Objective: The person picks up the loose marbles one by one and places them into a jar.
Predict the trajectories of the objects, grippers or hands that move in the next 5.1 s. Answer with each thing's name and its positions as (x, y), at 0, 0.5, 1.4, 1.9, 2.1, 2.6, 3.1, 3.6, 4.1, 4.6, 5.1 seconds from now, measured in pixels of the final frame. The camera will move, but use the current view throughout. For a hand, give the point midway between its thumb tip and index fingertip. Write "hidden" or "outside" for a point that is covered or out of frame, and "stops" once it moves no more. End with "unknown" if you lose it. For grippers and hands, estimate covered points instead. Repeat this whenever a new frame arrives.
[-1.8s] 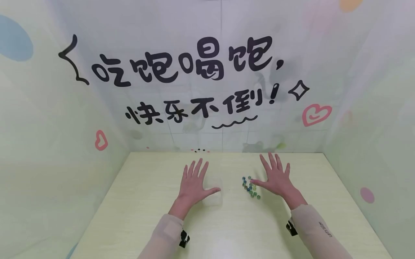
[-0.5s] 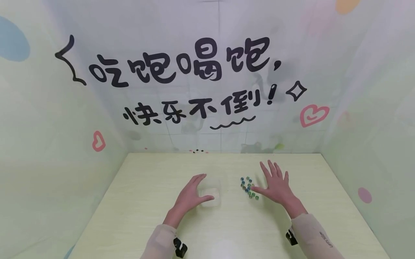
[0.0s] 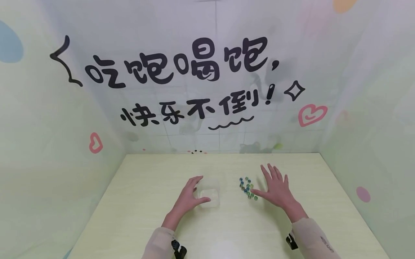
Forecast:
right hand: (252, 177) (252, 180) (252, 184) (252, 187) (252, 187) (252, 192) (252, 196) stops

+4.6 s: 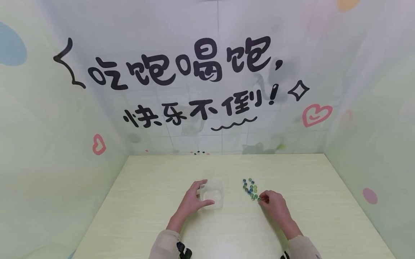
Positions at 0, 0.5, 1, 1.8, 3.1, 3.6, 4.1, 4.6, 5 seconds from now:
green glass marble: (259, 199) (260, 199) (260, 199) (260, 197) (253, 196) (250, 195) (246, 195) (238, 193) (230, 191)
right hand: (254, 200) (253, 200) (254, 199) (254, 197) (248, 197) (245, 198) (242, 196) (232, 194) (225, 192)

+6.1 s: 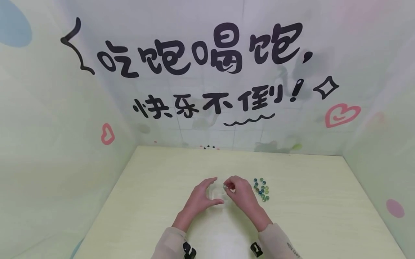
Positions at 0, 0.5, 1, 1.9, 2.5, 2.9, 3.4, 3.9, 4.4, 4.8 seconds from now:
green glass marble: (225, 186) (223, 186) (224, 186) (215, 198) stops
right hand: (219, 187) (217, 186) (219, 187) (222, 186) (224, 185) (226, 185) (230, 186) (233, 189) (236, 191) (239, 192)

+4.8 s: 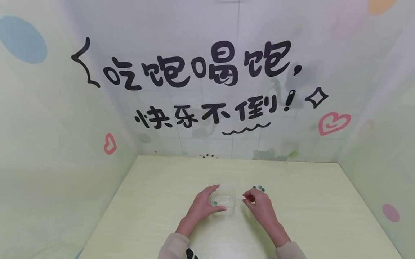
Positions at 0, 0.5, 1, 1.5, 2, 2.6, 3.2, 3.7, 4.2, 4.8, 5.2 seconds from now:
right hand: (238, 198) (243, 199) (248, 200) (255, 201) (261, 202) (264, 202) stops

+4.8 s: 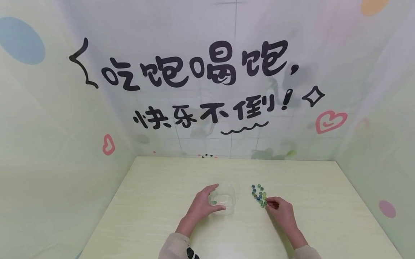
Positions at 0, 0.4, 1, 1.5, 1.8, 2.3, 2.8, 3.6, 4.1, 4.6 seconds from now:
right hand: (261, 204) (261, 203) (261, 203) (261, 203) (261, 203) (261, 203) (262, 203) (260, 201) (257, 200) (253, 200)

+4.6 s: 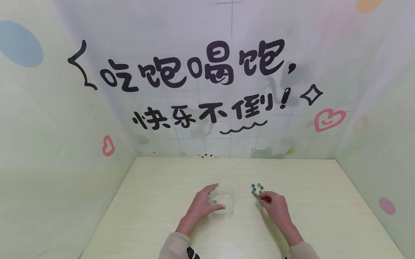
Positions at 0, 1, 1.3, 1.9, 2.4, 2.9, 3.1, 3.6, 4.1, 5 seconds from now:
green glass marble: (259, 199) (247, 197) (244, 196) (237, 196) (234, 196) (233, 197) (233, 197) (223, 202) (223, 202) hidden
right hand: (253, 199) (241, 196) (239, 195) (231, 195) (228, 196) (227, 198) (227, 198) (230, 199) (238, 198) (250, 197)

